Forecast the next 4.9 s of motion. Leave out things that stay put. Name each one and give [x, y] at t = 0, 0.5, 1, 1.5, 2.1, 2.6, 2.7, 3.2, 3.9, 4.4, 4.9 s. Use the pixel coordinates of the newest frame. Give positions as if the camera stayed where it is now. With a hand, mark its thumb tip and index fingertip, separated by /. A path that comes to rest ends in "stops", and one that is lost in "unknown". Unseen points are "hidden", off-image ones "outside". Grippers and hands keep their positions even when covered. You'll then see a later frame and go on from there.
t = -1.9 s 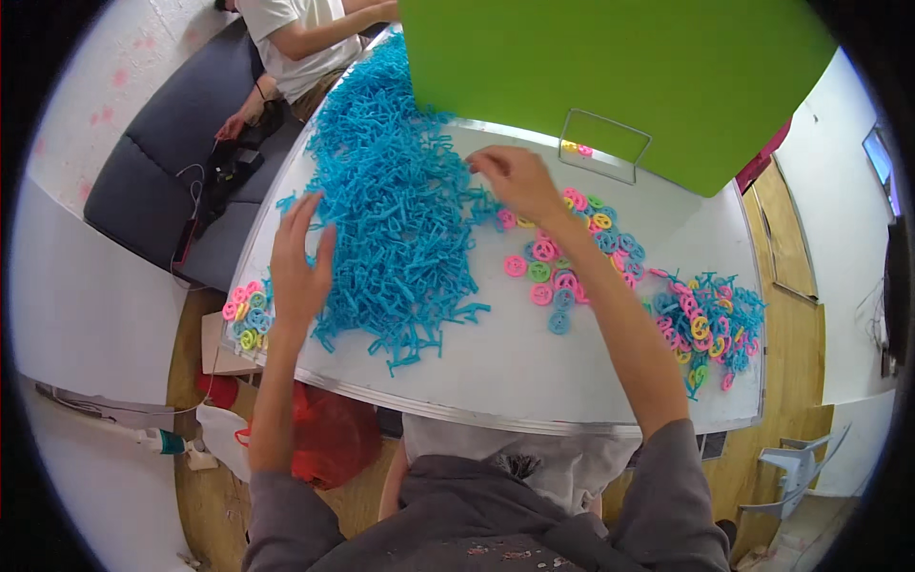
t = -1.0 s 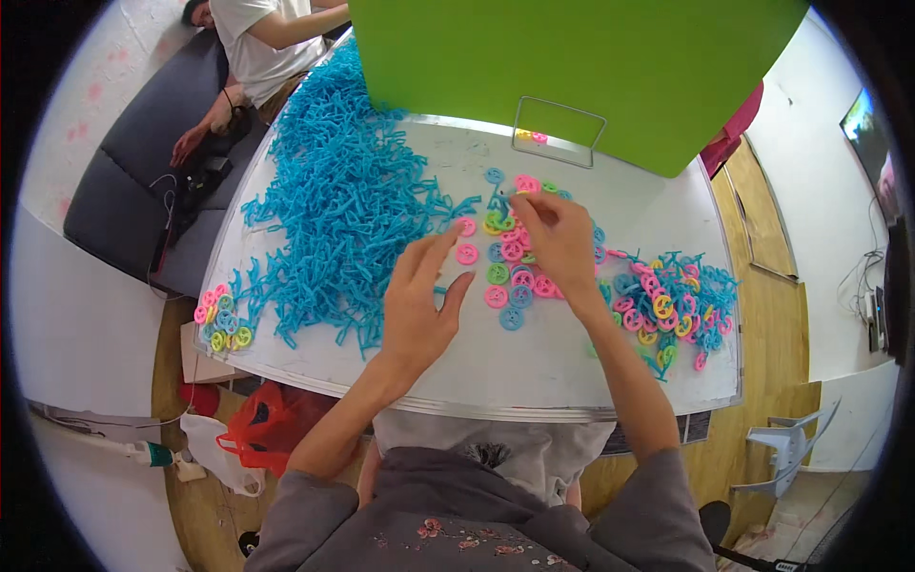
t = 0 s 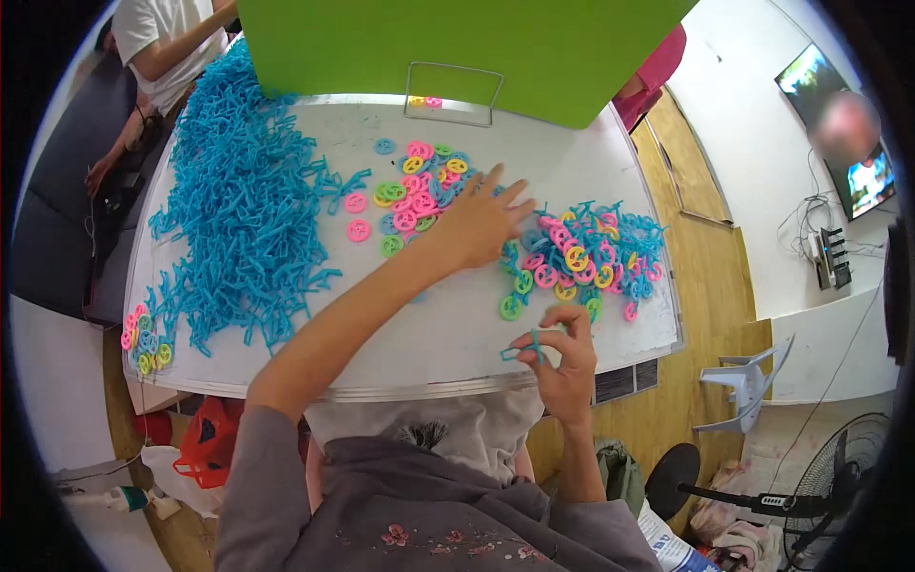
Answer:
blue plastic toy bike frame: [526, 349] [522, 326] [550, 309] [509, 287] [508, 298] [469, 317] [467, 317] [460, 325] [451, 328] stops
pink plastic wheel: hidden hidden hidden hidden [459, 284] [438, 312] [439, 314] [431, 320] [425, 321] [425, 330] [420, 330]
left hand: [502, 231]/[527, 199] [526, 226]/[530, 197] [582, 214]/[572, 197] [483, 219]/[491, 209] [447, 281]/[453, 268] [427, 314]/[435, 292] [427, 318]/[434, 295] [425, 318]/[433, 297] [419, 315]/[429, 297] [420, 323]/[427, 306] [416, 319]/[420, 303]
right hand: [517, 356]/[522, 345] [518, 327]/[524, 321] [544, 309]/[549, 303] [513, 291]/[518, 283] [503, 295]/[503, 286] [460, 317]/[459, 307] [460, 313]/[455, 310] [457, 325]/[456, 310] [444, 325]/[447, 315] [443, 321]/[444, 322] [441, 330]/[443, 322]

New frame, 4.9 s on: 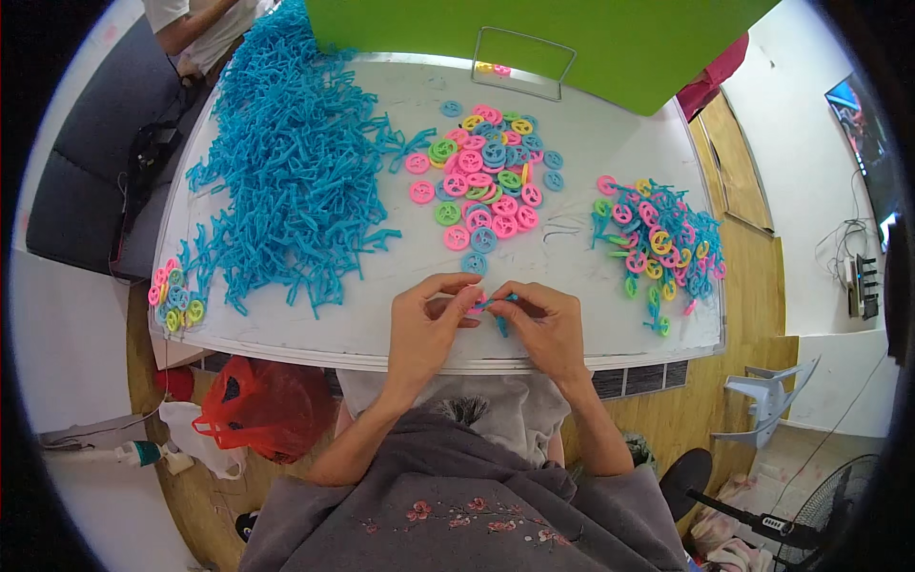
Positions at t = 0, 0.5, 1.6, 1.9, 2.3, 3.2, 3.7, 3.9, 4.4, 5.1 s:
blue plastic toy bike frame: [500, 307] [499, 310] [494, 310] [484, 319] [529, 285] [504, 299] [508, 287] [510, 285] [508, 288] [508, 300]
pink plastic wheel: [475, 303] [473, 301] [468, 301] [476, 322] [529, 308] [515, 314] [507, 317] [507, 316] hidden hidden
pink plastic wheel: [456, 237] [456, 237] [456, 237] [456, 237] [461, 253] [473, 289] [478, 287] [480, 286] [478, 288] [471, 307]
left hand: [472, 292]/[476, 275] [468, 293]/[479, 280] [457, 289]/[471, 275] [471, 297]/[483, 290] [456, 254]/[466, 227] [472, 285]/[479, 273] [469, 283]/[480, 272] [470, 284]/[479, 271] [467, 291]/[478, 277] [478, 312]/[477, 294]
right hand: [497, 305]/[499, 297] [491, 307]/[494, 296] [491, 307]/[492, 291] [507, 340]/[500, 312] [530, 307]/[532, 286] [505, 309]/[508, 290] [501, 295]/[501, 285] [503, 291]/[499, 282] [507, 294]/[511, 279] [519, 305]/[515, 288]

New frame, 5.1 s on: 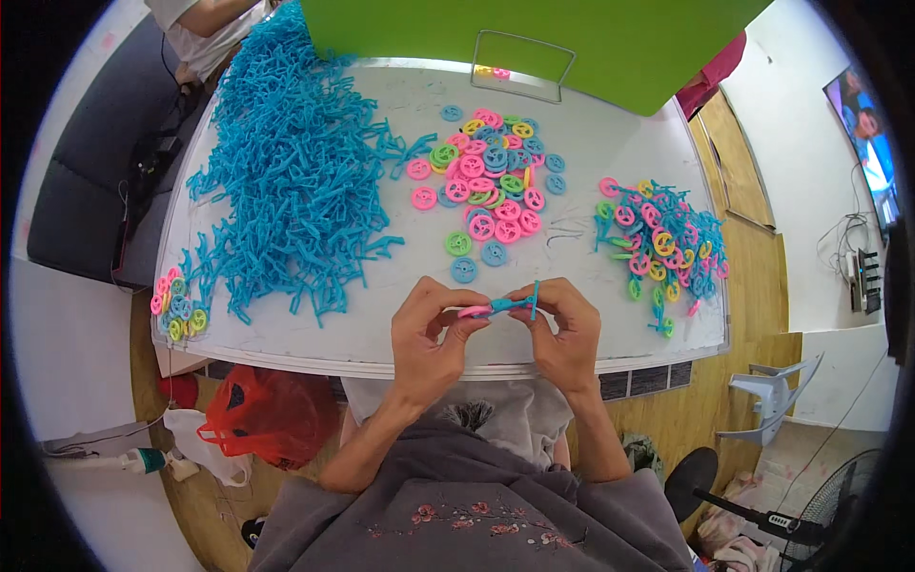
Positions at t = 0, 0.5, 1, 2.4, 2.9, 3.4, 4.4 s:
pink plastic wheel: [475, 312] [493, 302] hidden hidden hidden hidden hidden
blue plastic toy bike frame: hidden hidden [339, 291] [520, 280] [514, 293] [502, 307] [504, 295]
light blue plastic wheel: [463, 269] [463, 269] [463, 269] [463, 269] [465, 273] [467, 295] [479, 293]
left hand: [482, 317]/[481, 299] [491, 313]/[489, 283] [341, 306]/[331, 284] [455, 263]/[457, 242] [460, 279]/[460, 263] [466, 289]/[471, 280] [470, 282]/[476, 275]
right hand: [523, 309]/[518, 292] [540, 309]/[543, 297] [693, 279]/[696, 274] [516, 286]/[516, 270] [518, 301]/[522, 283] [499, 314]/[496, 297] [496, 295]/[492, 291]

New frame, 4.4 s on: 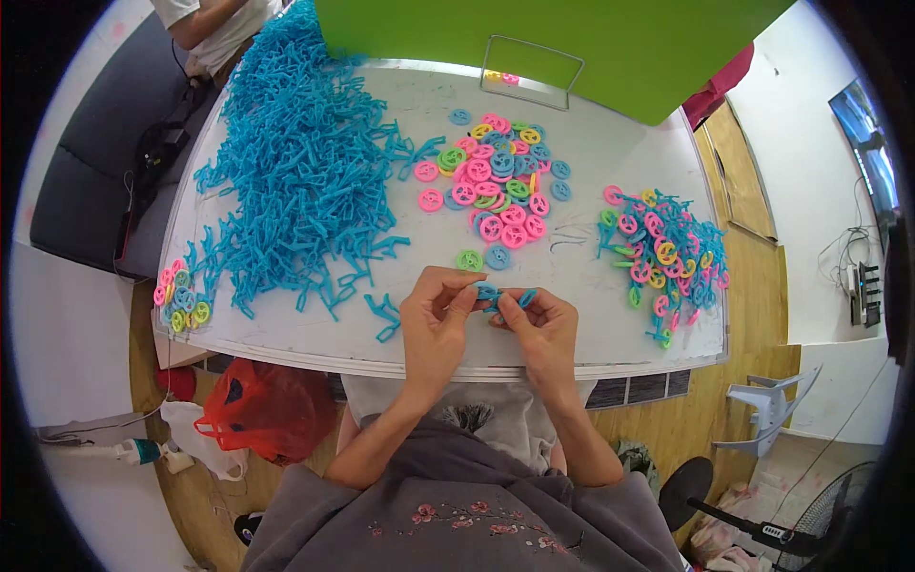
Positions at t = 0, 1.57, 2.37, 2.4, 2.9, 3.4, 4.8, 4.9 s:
blue plastic toy bike frame: [509, 299] [572, 291] [546, 284] [545, 284] [538, 286] [532, 286] stops
light blue plastic wheel: [485, 296] [561, 318] hidden hidden hidden [531, 322] [517, 322] [516, 319]
light blue plastic wheel: [497, 257] [497, 257] [517, 278] [518, 279] [509, 283] [508, 285] [505, 278] [506, 276]
left hand: [476, 285]/[482, 279] [533, 300]/[553, 286] [503, 278]/[503, 265] [507, 282]/[504, 271] [508, 282]/[495, 278] [502, 282]/[499, 272] [494, 276]/[498, 265] [494, 275]/[499, 263]
right hand: [501, 299]/[497, 295] [555, 289]/[552, 275] [542, 287]/[543, 277] [541, 288]/[541, 278] [529, 290]/[530, 280] [528, 291]/[530, 275] [518, 285]/[518, 287] [520, 283]/[516, 287]

